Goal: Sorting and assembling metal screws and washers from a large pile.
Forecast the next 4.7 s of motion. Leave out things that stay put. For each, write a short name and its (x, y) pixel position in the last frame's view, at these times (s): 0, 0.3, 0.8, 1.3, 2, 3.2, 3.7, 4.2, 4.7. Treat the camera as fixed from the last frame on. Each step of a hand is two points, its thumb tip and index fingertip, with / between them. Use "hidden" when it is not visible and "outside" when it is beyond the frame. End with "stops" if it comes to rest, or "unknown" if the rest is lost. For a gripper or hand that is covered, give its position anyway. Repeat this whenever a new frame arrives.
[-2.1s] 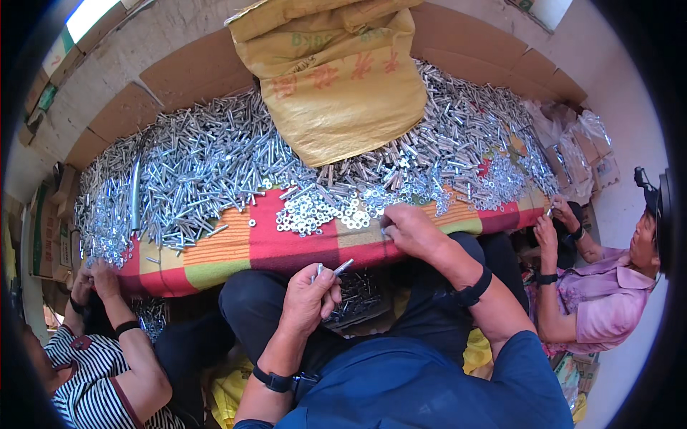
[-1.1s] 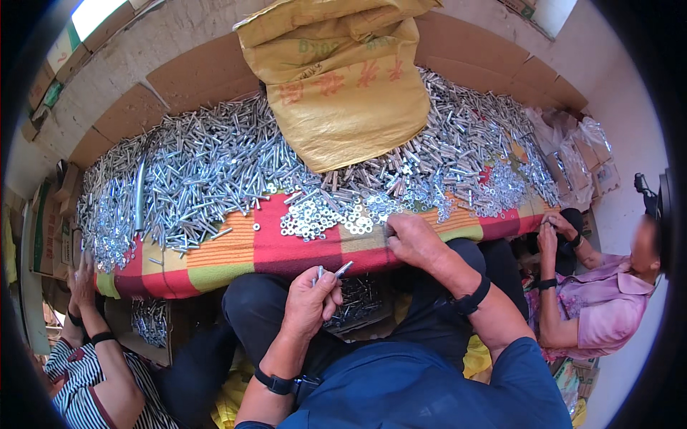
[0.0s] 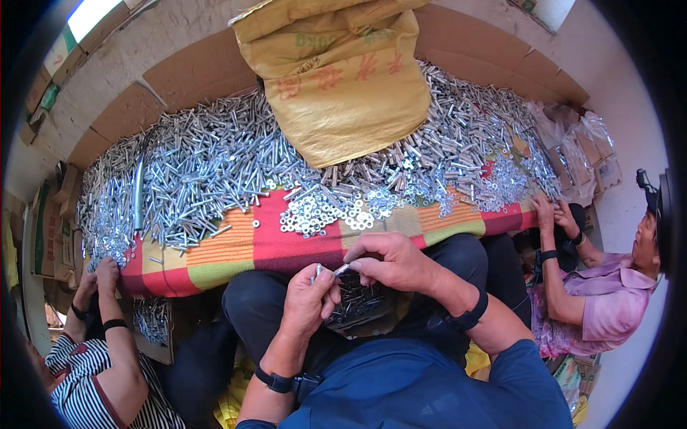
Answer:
metal bolt: (318, 272) (314, 269) (315, 269) (319, 270) (323, 271) (333, 273) (333, 269) (334, 271) (343, 272)
metal sleeve: hidden hidden hidden hidden hidden hidden hidden (352, 227) (347, 253)
small hex nut: hidden hidden (356, 226) (353, 264) (358, 272) hidden hidden hidden hidden
left hand: (329, 270)/(336, 281) (324, 266)/(332, 278) (325, 266)/(334, 277) (329, 268)/(336, 280) (333, 270)/(335, 283) (337, 272)/(348, 283) (337, 271)/(348, 278) (339, 272)/(350, 278) (347, 276)/(355, 280)
right hand: (356, 261)/(350, 261) (362, 215)/(365, 210) (362, 229)/(362, 223) (358, 265)/(353, 259) (361, 287)/(362, 271) (350, 206)/(355, 199) (360, 208)/(363, 203) (359, 224)/(352, 219) (349, 253)/(346, 244)

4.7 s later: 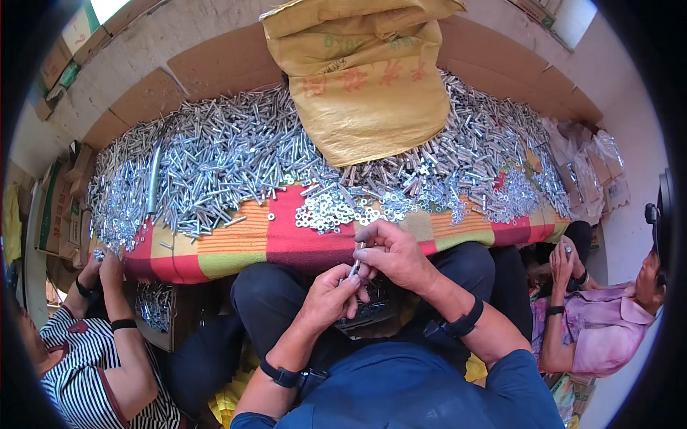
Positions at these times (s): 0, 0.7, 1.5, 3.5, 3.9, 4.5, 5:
metal sleeve: (359, 252) (370, 274) (361, 270) (361, 271) (360, 269) (359, 267) (353, 265)
left hand: (357, 275)/(365, 279) (355, 278)/(365, 286) (344, 269)/(352, 286) (343, 270)/(351, 286) unknown
right hand: (361, 253)/(358, 244) (379, 275)/(378, 271) (401, 228)/(401, 224) (425, 218)/(424, 217) (417, 220)/(420, 216) (427, 223)/(425, 220) (374, 261)/(374, 259)

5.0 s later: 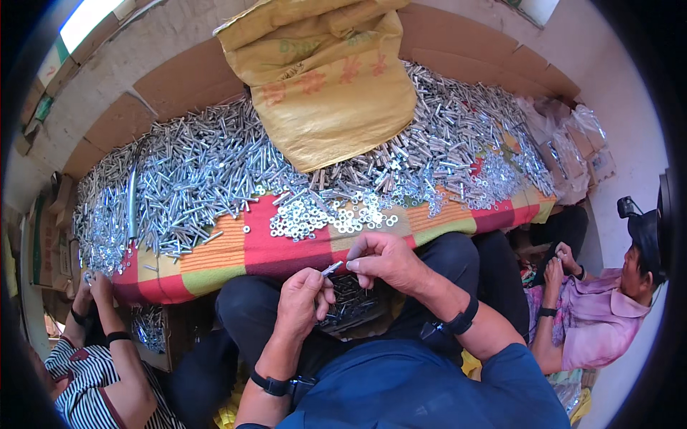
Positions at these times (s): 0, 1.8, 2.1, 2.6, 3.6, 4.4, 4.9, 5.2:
right hand: (352, 263)/(352, 261) (341, 268)/(337, 261) (345, 267)/(340, 259) (344, 266)/(346, 270) (357, 298)/(353, 281) (383, 190)/(392, 178) (387, 191)/(392, 183) (377, 203)/(377, 199)

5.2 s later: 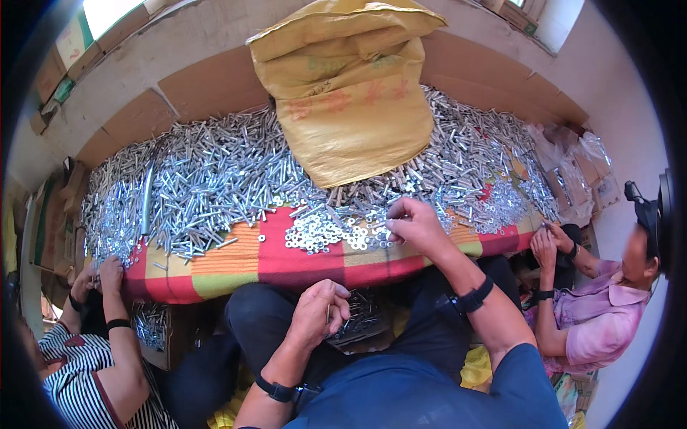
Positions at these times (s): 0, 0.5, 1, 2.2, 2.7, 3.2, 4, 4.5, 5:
metal bolt: (327, 313) (328, 308) (333, 306) (346, 296) (348, 289) hidden hidden (341, 288) (334, 282)
metal sleeve: (391, 231) (349, 281) (339, 289) (352, 293) (354, 285) hidden hidden (347, 285) (339, 278)
left hand: (328, 281)/(345, 294) (314, 272)/(345, 281) (318, 274)/(354, 295) (339, 289)/(347, 310) (338, 288)/(345, 305) unknown
right hand: (391, 222)/(391, 218) (358, 270)/(355, 273) (347, 280)/(342, 283) (361, 284)/(358, 284) (399, 233)/(401, 231) (402, 241)/(401, 238) (362, 276)/(359, 275) (361, 279)/(356, 278) (355, 235)/(366, 233)

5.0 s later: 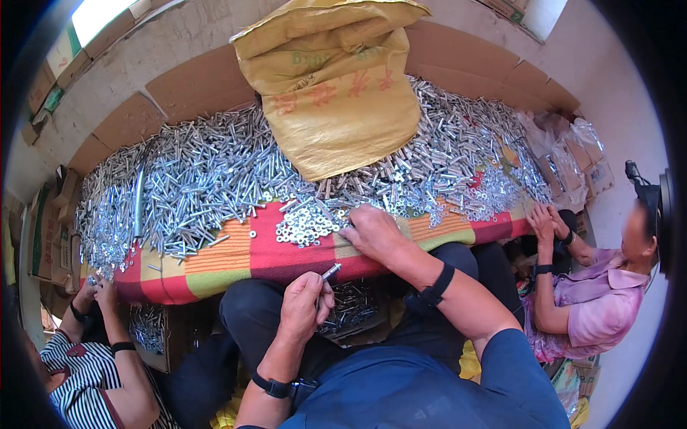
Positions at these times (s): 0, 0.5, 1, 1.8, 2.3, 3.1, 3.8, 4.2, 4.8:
metal bolt: (325, 276) (324, 274) (330, 273) (333, 276) (336, 276) (333, 280) (339, 283) (351, 297) hidden
metal sleeve: (331, 271) (330, 269) (335, 268) (339, 273) (340, 273) (338, 278) (345, 281) hidden hidden
flat metal washer: (337, 267) (336, 265) (341, 264) (346, 269) hidden hidden (351, 278) (353, 299) hidden
left hand: (315, 274)/(327, 289) (315, 272)/(326, 287) (319, 273)/(332, 287) (321, 274)/(333, 289) (328, 275)/(337, 289) (325, 278)/(332, 293) (329, 281)/(333, 295) (343, 290)/(344, 302) (312, 270)/(333, 283)
right hand: (345, 228)/(356, 225) (351, 231)/(354, 226) (358, 231)/(361, 227) (347, 273)/(343, 267) (347, 265)/(353, 274) (345, 272)/(355, 280) (354, 280)/(354, 275) (372, 234)/(381, 231) (381, 210)/(387, 210)

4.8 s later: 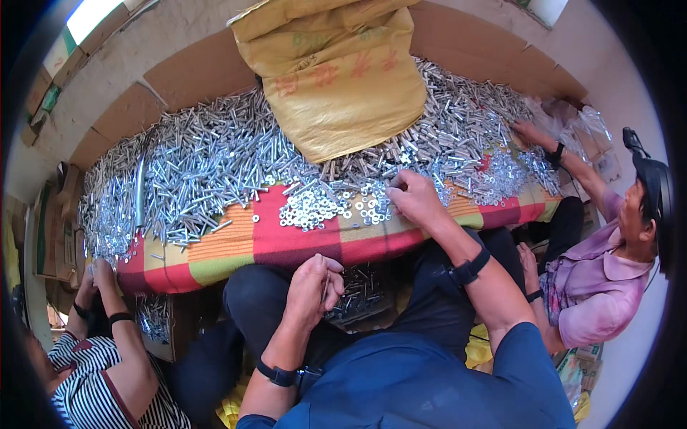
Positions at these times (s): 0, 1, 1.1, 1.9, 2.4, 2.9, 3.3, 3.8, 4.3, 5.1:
metal bolt: (324, 290) (326, 288) (326, 288) (318, 275) (316, 272) (336, 267) (340, 271) (331, 266) stops
metal sleeve: hidden (346, 261) (344, 257) (334, 282) (324, 284) (342, 265) (349, 268) (339, 261) stops
left hand: (317, 254)/(340, 268) (304, 250)/(340, 258) (305, 251)/(340, 257) (309, 255)/(320, 249) (305, 255)/(311, 245) (330, 264)/(347, 261) (332, 266)/(340, 275) (321, 260)/(328, 272) stops
right hand: (389, 192)/(394, 192) (345, 268)/(340, 259) (345, 265)/(341, 255) (347, 289)/(348, 279) (337, 292)/(336, 288) (345, 262)/(348, 259) (390, 222)/(396, 215) (398, 215)/(400, 213) (407, 212)/(409, 210) (354, 255)/(353, 253)

